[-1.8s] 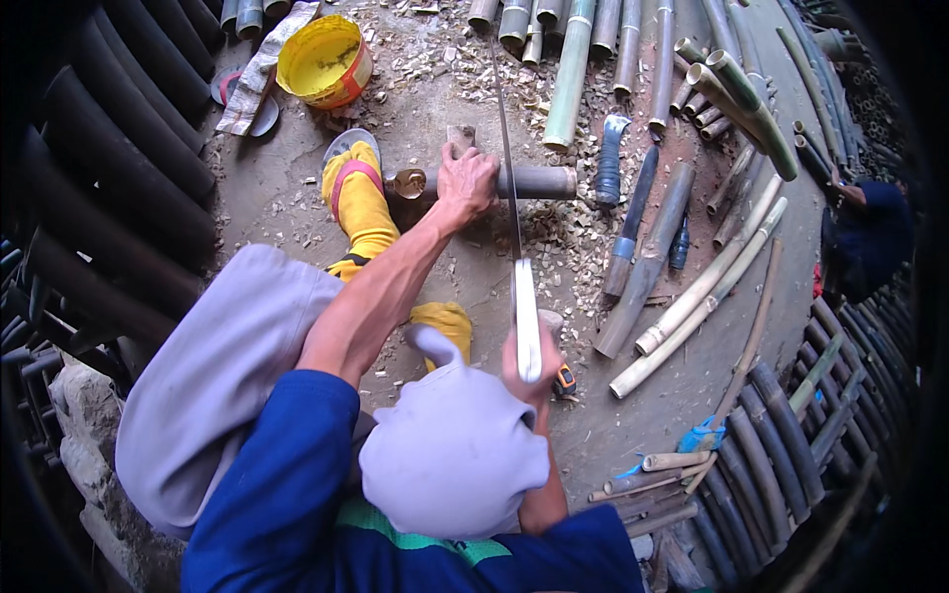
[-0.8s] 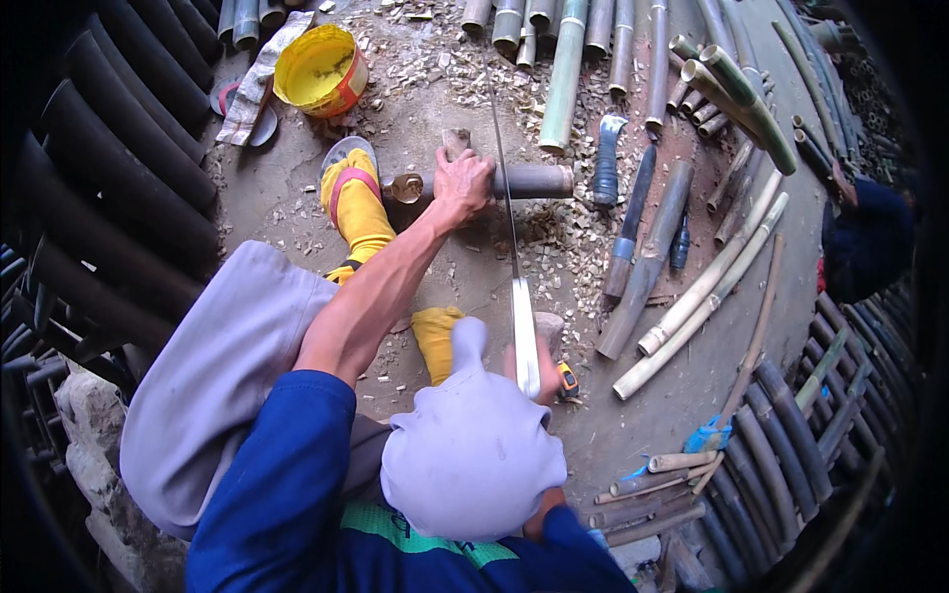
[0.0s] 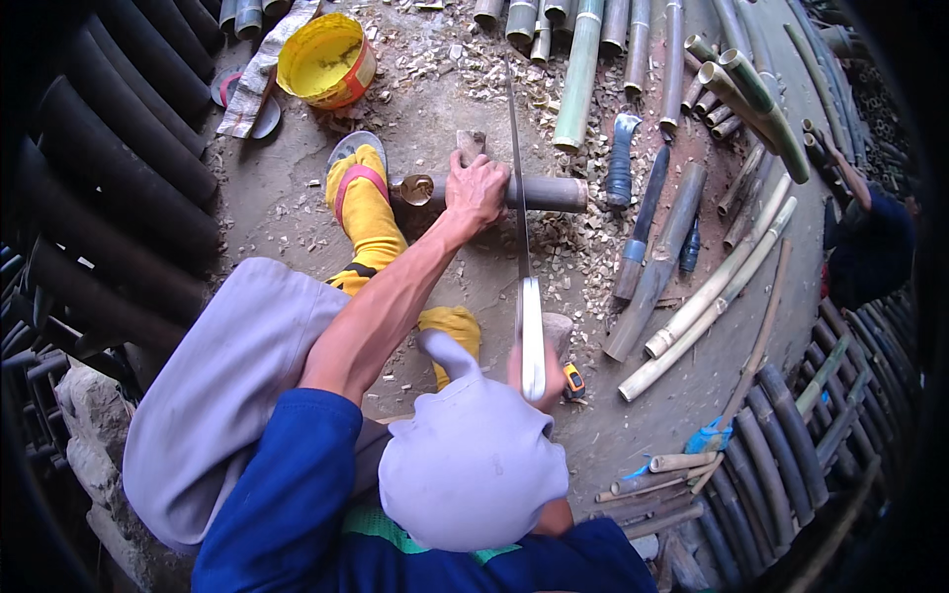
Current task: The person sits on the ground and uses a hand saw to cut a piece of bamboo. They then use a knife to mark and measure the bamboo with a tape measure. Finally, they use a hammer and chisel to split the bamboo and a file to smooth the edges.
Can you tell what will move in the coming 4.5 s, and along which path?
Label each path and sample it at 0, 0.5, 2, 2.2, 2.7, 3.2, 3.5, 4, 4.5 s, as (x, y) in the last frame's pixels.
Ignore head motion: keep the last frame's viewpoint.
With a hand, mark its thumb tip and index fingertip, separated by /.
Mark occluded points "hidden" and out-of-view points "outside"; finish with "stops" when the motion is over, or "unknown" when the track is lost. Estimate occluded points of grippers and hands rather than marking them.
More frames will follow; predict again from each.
hand saw with white handle: (525, 252) (529, 238) (543, 295) (560, 314) (560, 314) (560, 314) (542, 296) (551, 294) (577, 290)
short bamboo tube with round notch: (489, 191) (489, 183) (487, 167) (484, 167) (477, 168) (484, 169) stops
wooden club mallet: (556, 331) (556, 331) (556, 331) (556, 331) (601, 397) (690, 346) stops
left hand: (499, 209)/(498, 179) (500, 197)/(495, 169) (495, 184)/(490, 158) (488, 185)/(485, 157) (483, 187)/(481, 158) (488, 189)/(485, 160) stops
right hand: (514, 338)/(530, 315) (520, 338)/(536, 310) (521, 413)/(547, 386) (526, 431)/(569, 408) (553, 444)/(593, 429) (641, 376)/(677, 367) (512, 430)/(536, 403) (529, 423)/(548, 397) (545, 420)/(561, 394)

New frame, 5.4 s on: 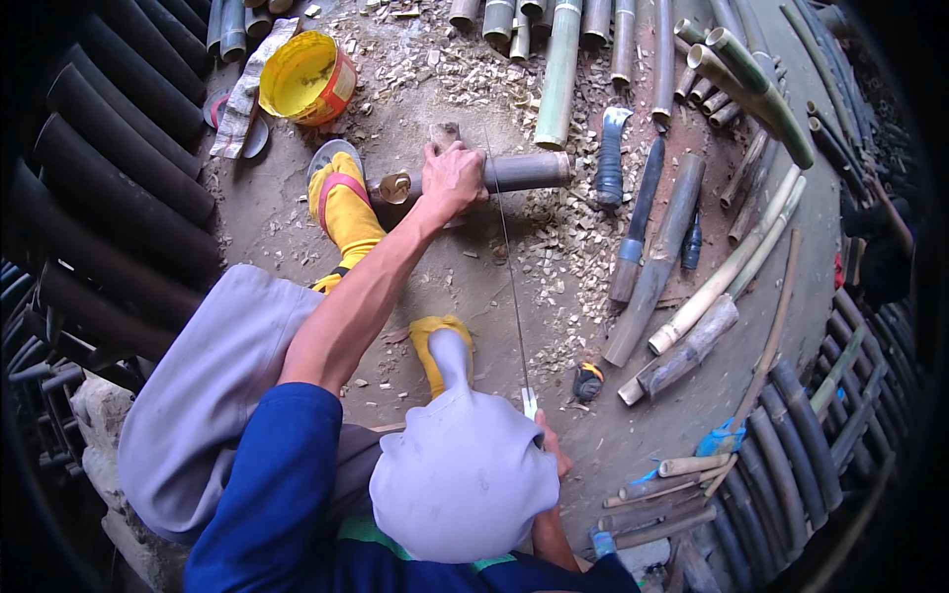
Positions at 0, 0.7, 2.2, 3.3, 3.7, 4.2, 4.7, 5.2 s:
hand saw with white handle: (515, 296) (519, 299) (510, 279) (670, 465) (666, 438) (651, 426) (643, 412) (643, 412)
short bamboo tube with round notch: (472, 176) (468, 172) (469, 176) (466, 175) (435, 184) (435, 184) (421, 181) (351, 191)
small bamboo offcut: hidden hidden hidden (563, 191) (537, 203) hidden hidden hidden
left hand: (478, 194)/(472, 172) (475, 189)/(470, 167) (474, 193)/(474, 168) (540, 214)/(545, 170) (545, 189)/(527, 201) (341, 181)/(345, 147) (361, 216)/(356, 158) (371, 239)/(350, 203)
right hand: (523, 439)/(538, 416) (519, 369)/(531, 342) (526, 401)/(534, 379) (621, 469)/(638, 467) (596, 446)/(613, 445) (579, 425)/(601, 421) (633, 366)/(660, 363) (616, 333)/(648, 330)

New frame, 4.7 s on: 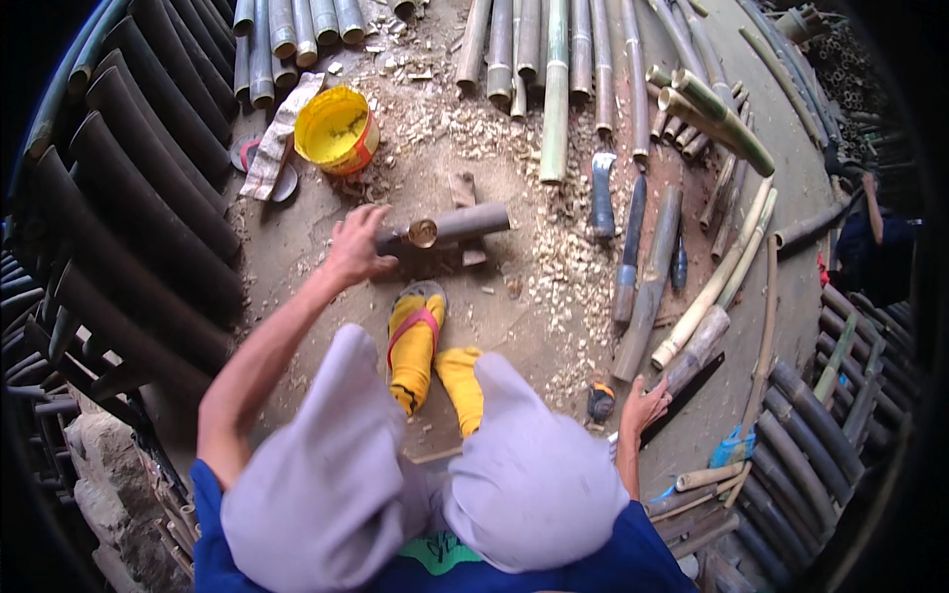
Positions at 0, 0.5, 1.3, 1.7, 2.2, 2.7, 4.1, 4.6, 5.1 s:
short bamboo tube with round notch: (442, 228) (381, 235) (384, 263) (386, 275) (387, 273) (389, 288) stops
long dark bamboo tube: (651, 282) (658, 276) (355, 236) (334, 231) (334, 231) (334, 231) (373, 248) (388, 246) (389, 251)
notched wooden support block: (467, 215) (467, 215) (467, 215) (467, 215) (526, 232) (563, 256) stops
left hand: (390, 258)/(385, 206) (403, 276)/(380, 246) (365, 292)/(355, 297) (292, 237)/(273, 236) (303, 250)/(305, 246) (306, 283)/(304, 274) (337, 308)/(312, 287) stops
right hand: (642, 382)/(667, 375) (623, 355)/(652, 349) (494, 262)/(473, 219) (485, 279)/(505, 250) (543, 271)/(567, 255) (459, 293)/(468, 271) (449, 252)/(425, 227) (447, 294)/(434, 225) (449, 292)/(426, 226)

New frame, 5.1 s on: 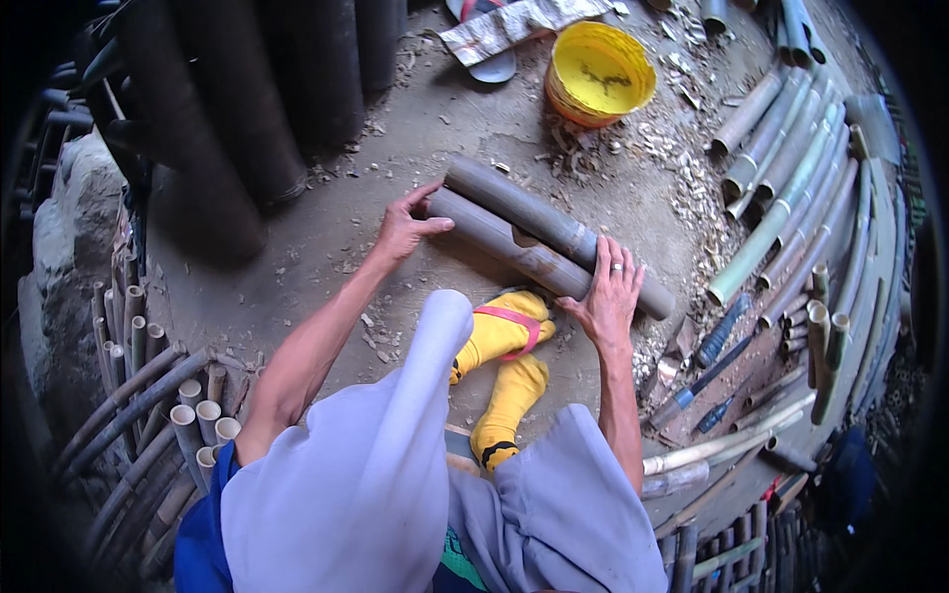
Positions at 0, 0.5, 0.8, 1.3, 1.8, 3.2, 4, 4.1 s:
short bamboo tube with round notch: (510, 245) (505, 242) (507, 246) (503, 246) (554, 279) (582, 277) stops
left hand: (451, 227)/(440, 182) (455, 224)/(445, 183) (448, 224)/(437, 184) (436, 220)/(427, 182) (488, 263)/(485, 247) (470, 205)/(526, 183) (521, 270)/(577, 213) (521, 269)/(576, 213)
right hand: (565, 301)/(602, 236) (531, 284)/(560, 215) (528, 272)/(549, 213) (524, 268)/(544, 210) (616, 329)/(648, 320) (651, 310)/(665, 294) (647, 304)/(659, 289) (647, 304)/(658, 289)

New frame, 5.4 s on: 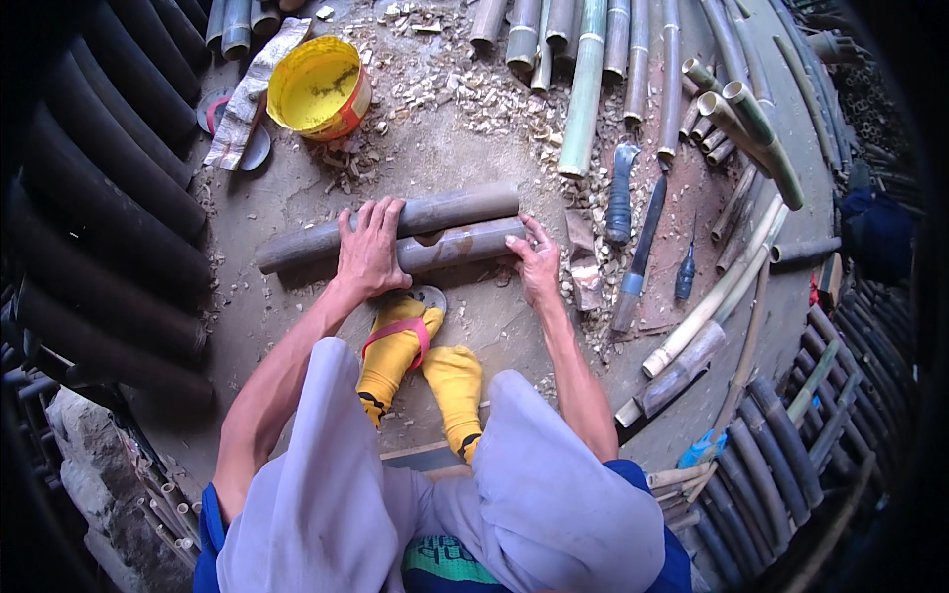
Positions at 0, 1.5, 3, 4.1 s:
short bamboo tube with round notch: (451, 245) (438, 252) stops
curved knife with dark wrapped handle: (620, 194) (620, 194) (464, 247) (448, 276)
left hand: (404, 279)/(400, 200) (426, 255)/(424, 197) (417, 271)/(417, 201) (420, 269)/(417, 199)
right hand: (510, 240)/(519, 216) (630, 190)/(650, 172) (467, 241)/(468, 217) (449, 286)/(449, 255)

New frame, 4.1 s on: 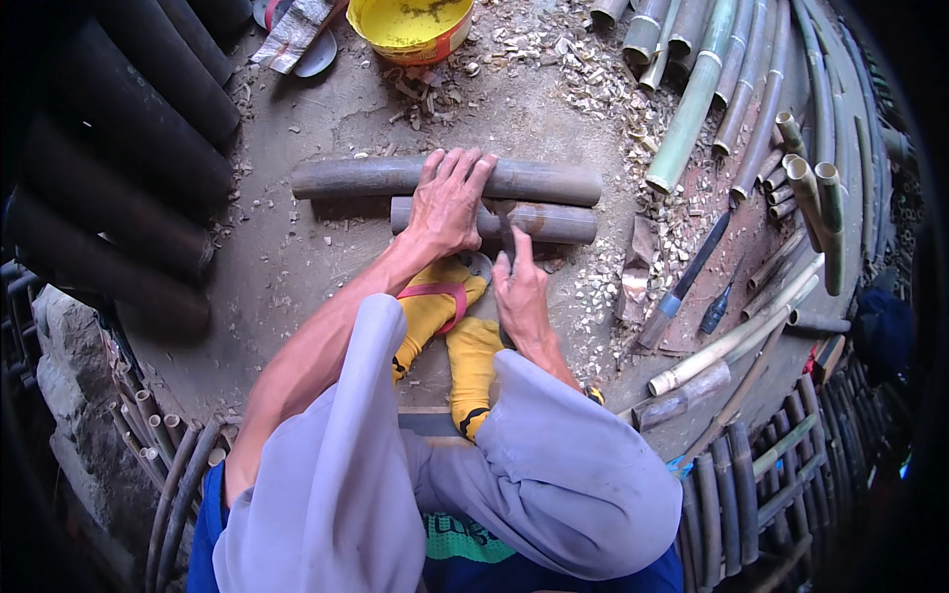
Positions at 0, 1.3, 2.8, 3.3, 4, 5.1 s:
curved knife with dark wrapped handle: (510, 255) (506, 255) (549, 282) (547, 288) (559, 301) (588, 309)
right hand: (502, 260)/(510, 228) (495, 253)/(503, 223) (543, 274)/(557, 251) (539, 284)/(553, 264) (554, 292)/(562, 273) (581, 300)/(593, 281)

